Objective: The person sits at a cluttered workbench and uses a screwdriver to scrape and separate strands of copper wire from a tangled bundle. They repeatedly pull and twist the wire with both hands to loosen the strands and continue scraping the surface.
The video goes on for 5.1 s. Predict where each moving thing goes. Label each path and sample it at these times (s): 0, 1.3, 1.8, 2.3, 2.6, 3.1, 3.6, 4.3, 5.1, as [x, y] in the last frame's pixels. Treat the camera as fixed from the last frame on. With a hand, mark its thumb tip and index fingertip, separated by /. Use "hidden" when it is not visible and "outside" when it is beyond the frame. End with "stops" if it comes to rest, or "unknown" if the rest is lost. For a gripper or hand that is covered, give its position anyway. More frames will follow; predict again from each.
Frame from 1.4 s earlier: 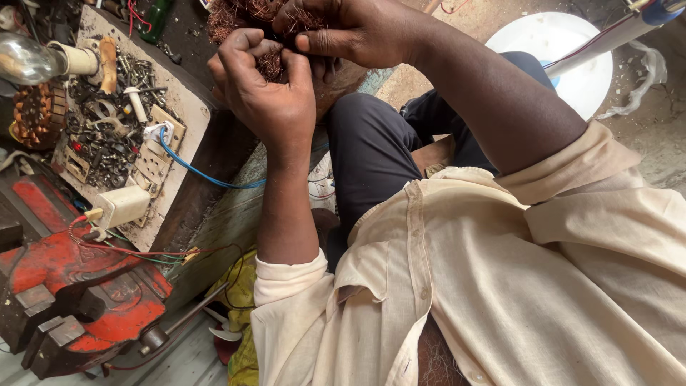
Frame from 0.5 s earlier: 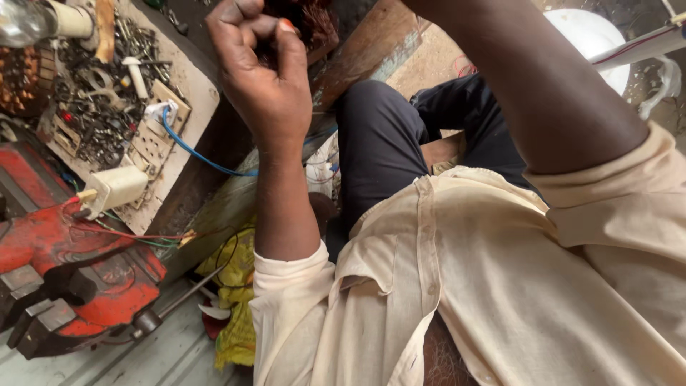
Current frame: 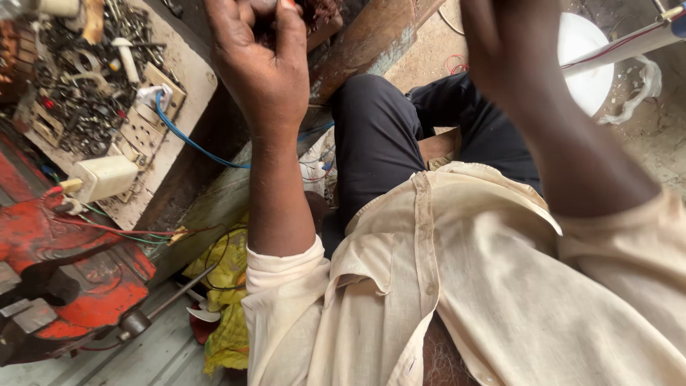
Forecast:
tangled copper wire bundle on a metal core: [311, 15] [266, 25] [294, 24] [269, 27] [286, 18] [267, 6] [249, 9] outside outside
red-handled screwdriver: hidden [381, 58] [383, 55] [377, 57] [383, 61] [473, 13] outside outside outside
left hand: [286, 4]/outside [306, 27]/outside [327, 39]/outside [295, 5]/outside [301, 14]/outside [309, 56]/[258, 13] [296, 59]/[256, 38] [271, 58]/[235, 44] [295, 88]/[242, 35]
right hand: [479, 21]/outside [406, 95]/[401, 50] [412, 96]/[400, 51] [408, 96]/[395, 56] [415, 99]/[401, 60] [488, 59]/[497, 23] outside [318, 41]/[295, 27] [312, 70]/[281, 43]

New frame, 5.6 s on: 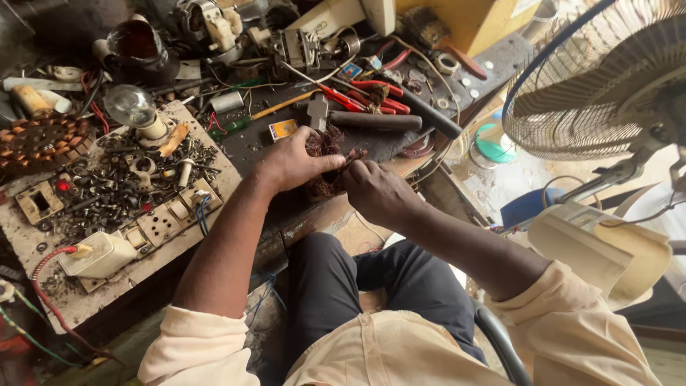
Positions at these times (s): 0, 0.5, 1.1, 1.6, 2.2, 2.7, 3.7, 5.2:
tangled copper wire bundle on a metal core: [330, 159] [339, 162] [338, 175] [335, 175] [333, 175] [334, 178] [336, 171] [338, 173]
left hand: [338, 162]/[314, 140] [330, 166]/[318, 134] [336, 179]/[320, 139] [333, 178]/[319, 143] [332, 183]/[317, 147] [335, 184]/[318, 147] [330, 183]/[322, 152] [334, 179]/[335, 156]
right hand: [352, 186]/[349, 178] [351, 195]/[355, 189] [351, 204]/[351, 194] [364, 199]/[355, 217] [347, 203]/[351, 190] [350, 199]/[351, 194] [350, 212]/[364, 192] [355, 198]/[355, 188]

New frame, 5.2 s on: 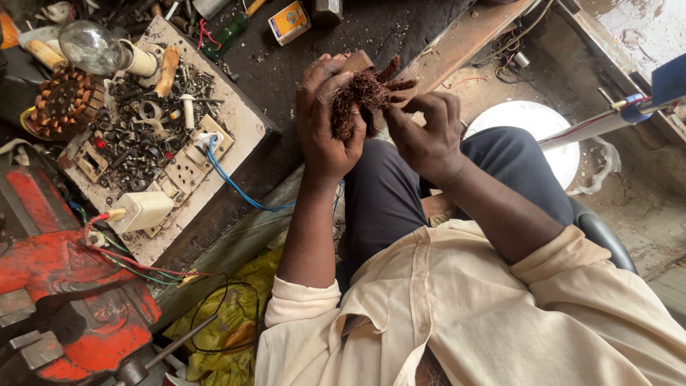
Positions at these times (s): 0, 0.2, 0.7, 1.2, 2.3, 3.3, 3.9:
tangled copper wire bundle on a metal core: [360, 91] [360, 90] [365, 91] [374, 89] [387, 82] [380, 81] [386, 84]
left hand: [354, 104]/[348, 73] [354, 105]/[349, 74] [358, 105]/[350, 73] [370, 105]/[348, 69] [383, 105]/[363, 65] [375, 99]/[352, 66] [382, 99]/[350, 67]
right hand: [389, 116]/[387, 108] [389, 111]/[390, 104] [388, 115]/[394, 105] [385, 122]/[388, 110] [420, 103]/[420, 130] [397, 106]/[401, 97] [395, 95]/[398, 87]

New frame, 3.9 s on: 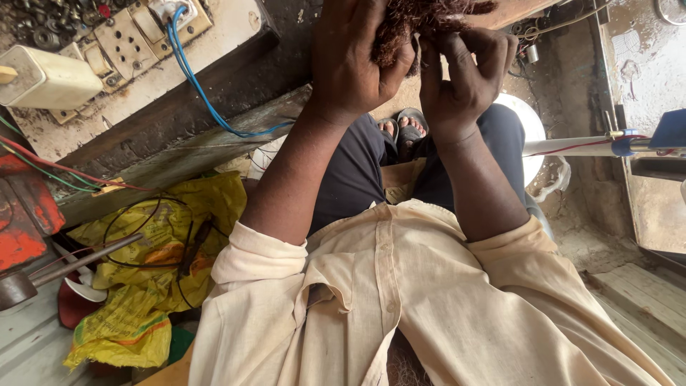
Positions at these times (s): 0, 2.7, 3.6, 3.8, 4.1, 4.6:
tangled copper wire bundle on a metal core: [420, 17] [394, 41] outside outside outside outside
left hand: [407, 36]/outside [406, 35]/[393, 0] [410, 15]/outside [418, 6]/outside outside [416, 16]/outside
right hand: [424, 35]/[433, 26] [436, 48]/[446, 40] [425, 61]/[441, 22] [435, 72]/[442, 22] [442, 53]/[453, 11] [455, 36]/[424, 70]

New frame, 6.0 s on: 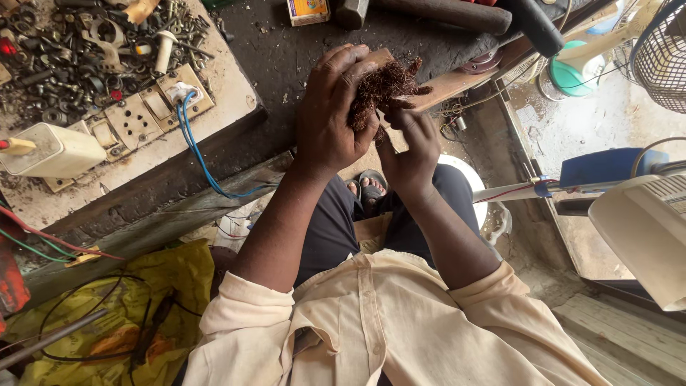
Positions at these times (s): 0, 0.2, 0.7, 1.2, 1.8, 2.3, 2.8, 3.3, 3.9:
tangled copper wire bundle on a metal core: [384, 84] [384, 86] [386, 89] [381, 88] [377, 82] [374, 79] [375, 76] [375, 68] [379, 72]
left hand: [376, 106]/[368, 57] [375, 110]/[366, 59] [377, 115]/[368, 65] [375, 105]/[368, 59] [371, 96]/[367, 57] [366, 91]/[357, 50] [372, 92]/[361, 51] stops
right hand: [380, 127]/[390, 100] [381, 127]/[387, 102] [380, 124]/[387, 105] [382, 119]/[382, 106] [395, 101]/[403, 92] [387, 136]/[407, 120] [370, 127]/[372, 102] [374, 113]/[379, 99] [385, 115]/[388, 107]

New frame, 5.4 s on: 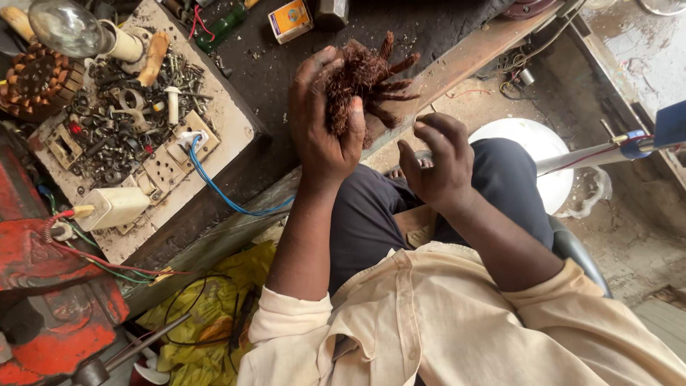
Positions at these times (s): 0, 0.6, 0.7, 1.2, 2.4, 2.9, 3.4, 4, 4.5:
tangled copper wire bundle on a metal core: [359, 77] [366, 76] [367, 78] [370, 81] [378, 90] [372, 80] [370, 77] [376, 82] [377, 82]
left hand: [358, 96]/[340, 59] [363, 99]/[345, 60] [364, 101]/[346, 60] [363, 102]/[346, 62] [373, 111]/[356, 67] [366, 102]/[348, 62] [364, 101]/[345, 60] [369, 103]/[350, 63] [369, 106]/[350, 64]
right hand: [404, 141]/[421, 121] [388, 116]/[383, 102] [382, 120]/[382, 105] [385, 119]/[385, 105] [407, 112]/[391, 120] [410, 140]/[428, 128] [384, 119]/[380, 107] [386, 118]/[390, 106] [383, 118]/[386, 102]

